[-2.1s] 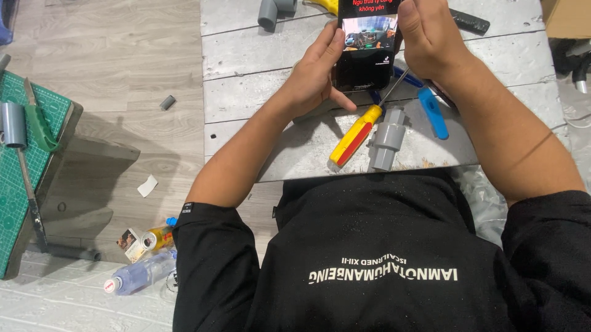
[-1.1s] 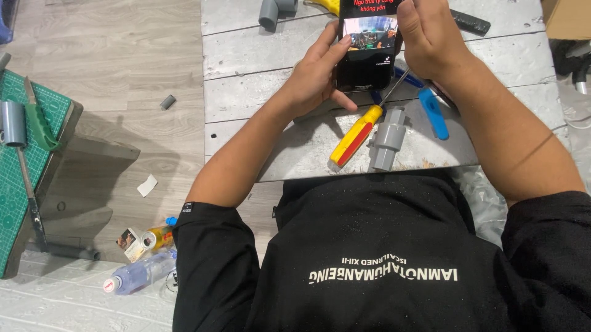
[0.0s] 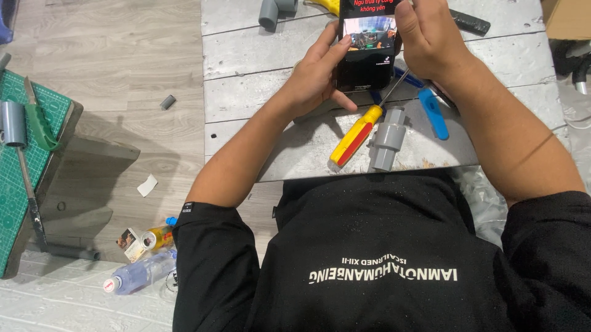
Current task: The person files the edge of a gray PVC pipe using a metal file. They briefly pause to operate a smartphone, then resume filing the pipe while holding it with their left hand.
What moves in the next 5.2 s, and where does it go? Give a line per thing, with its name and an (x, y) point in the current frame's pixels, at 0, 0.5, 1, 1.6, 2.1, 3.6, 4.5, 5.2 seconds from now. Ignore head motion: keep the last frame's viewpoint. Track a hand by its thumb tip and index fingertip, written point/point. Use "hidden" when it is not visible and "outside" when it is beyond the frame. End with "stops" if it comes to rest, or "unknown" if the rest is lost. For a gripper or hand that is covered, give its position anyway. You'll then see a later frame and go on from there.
black smartphone: (368, 42) (368, 43) (368, 43) (369, 43) (370, 43) (441, 47) (530, 186) (499, 190)
left hand: (345, 43)/(351, 16) (347, 43)/(353, 15) (347, 43)/(355, 17) (347, 43)/(355, 15) (347, 43)/(355, 15) (333, 49)/(351, 8) (374, 49)/(388, 19) (349, 90)/(323, 73)
right hand: (399, 9)/(391, 2) (398, 9)/outside (395, 10)/outside (397, 10)/(393, 2) (397, 10)/(393, 3) (390, 105)/(425, 30) (519, 200)/(548, 199) (420, 35)/(425, 29)

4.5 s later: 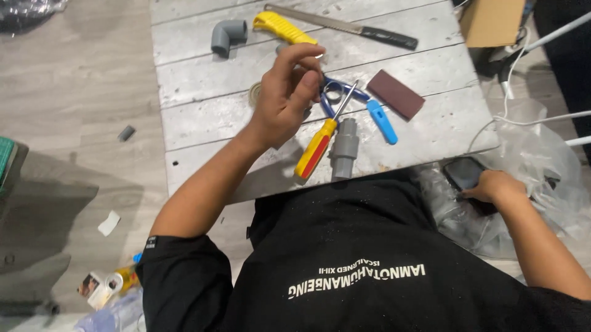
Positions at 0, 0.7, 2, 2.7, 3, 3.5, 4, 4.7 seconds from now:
black smartphone: (469, 183) (447, 192) stops
gray PVC reducer pipe: hidden (274, 132) (282, 119) (298, 108) (276, 69) (310, 92) (316, 94) (315, 117)
flat metal file with black handle: (342, 26) (342, 26) (493, 19) (419, 63) (365, 86) (307, 109) (334, 118) (317, 150)
left hand: (316, 77)/(323, 52) (302, 112)/(277, 99) (285, 142)/(277, 114) (297, 133)/(309, 102) (286, 89)/(289, 68) (309, 113)/(298, 84) (315, 113)/(300, 88) (322, 142)/(314, 139)
right hand: (464, 196)/(487, 192) (358, 62)/(361, 57) outside outside/(411, 18) (357, 48)/(369, 39) (309, 102)/(323, 78) (313, 95)/(315, 79) (318, 99)/(322, 99)

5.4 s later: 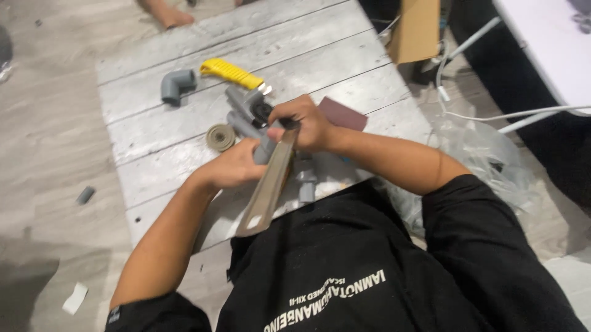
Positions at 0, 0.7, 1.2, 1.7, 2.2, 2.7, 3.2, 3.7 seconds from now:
gray PVC reducer pipe: (265, 148) (234, 126) (205, 93) (198, 92) (193, 94) (221, 107) (225, 106) (217, 96)
flat metal file with black handle: (274, 173) outside (243, 91) (244, 88) (250, 84) (228, 129) (234, 122) (237, 111)
left hand: (279, 170)/(278, 166) (241, 145)/(255, 148) (222, 121)/(229, 105) (224, 120)/(226, 102) (222, 127)/(220, 106) (238, 144)/(242, 124) (236, 139)/(239, 117) (235, 127)/(233, 113)
right hand: (268, 132)/(270, 132) outside (298, 77)/(297, 68) (294, 66)/(302, 70) (296, 65)/(303, 65) (276, 93)/(283, 94) (280, 92)/(287, 94) (279, 89)/(283, 76)

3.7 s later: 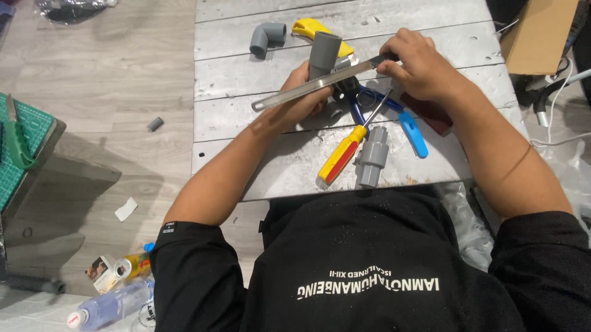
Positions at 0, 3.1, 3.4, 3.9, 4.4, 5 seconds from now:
gray PVC reducer pipe: (322, 57) (317, 51) (314, 47) (307, 40) stops
flat metal file with black handle: (328, 80) (326, 80) (324, 76) (317, 68) (302, 57) (302, 44)
left hand: (330, 91)/(331, 77) (315, 49)/(331, 79) (312, 45)/(328, 75) (303, 40)/(323, 67) (300, 40)/(320, 76) (303, 42)/(322, 63)
right hand: (377, 67)/(384, 55) (560, 94)/(548, 76) (380, 2)/outside (346, 99)/(360, 88) (353, 72)/(363, 63) (357, 57)/(369, 46)

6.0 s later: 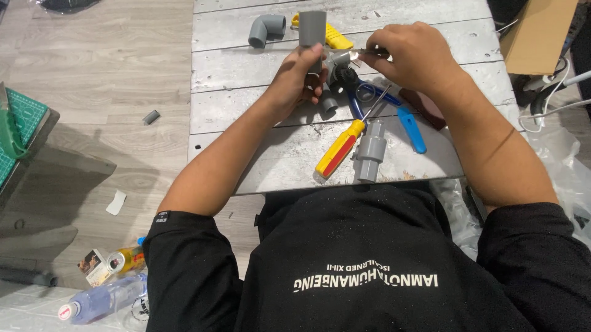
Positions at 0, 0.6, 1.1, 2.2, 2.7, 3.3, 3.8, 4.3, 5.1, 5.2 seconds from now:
left hand: (319, 50)/(327, 59) (337, 61)/(327, 85) (333, 55)/(325, 87) (334, 54)/(321, 90) (331, 49)/(321, 80) (333, 51)/(323, 83) (332, 52)/(320, 79) (331, 50)/(322, 81) (339, 65)/(331, 69) (342, 66)/(333, 70)
right hand: (362, 56)/(376, 49) (372, 56)/(381, 49) (375, 61)/(378, 52) (360, 64)/(380, 49) (361, 62)/(372, 45) (361, 64)/(375, 50) (361, 63)/(377, 53) (359, 63)/(373, 50) (365, 68)/(373, 52) (367, 67)/(376, 49)

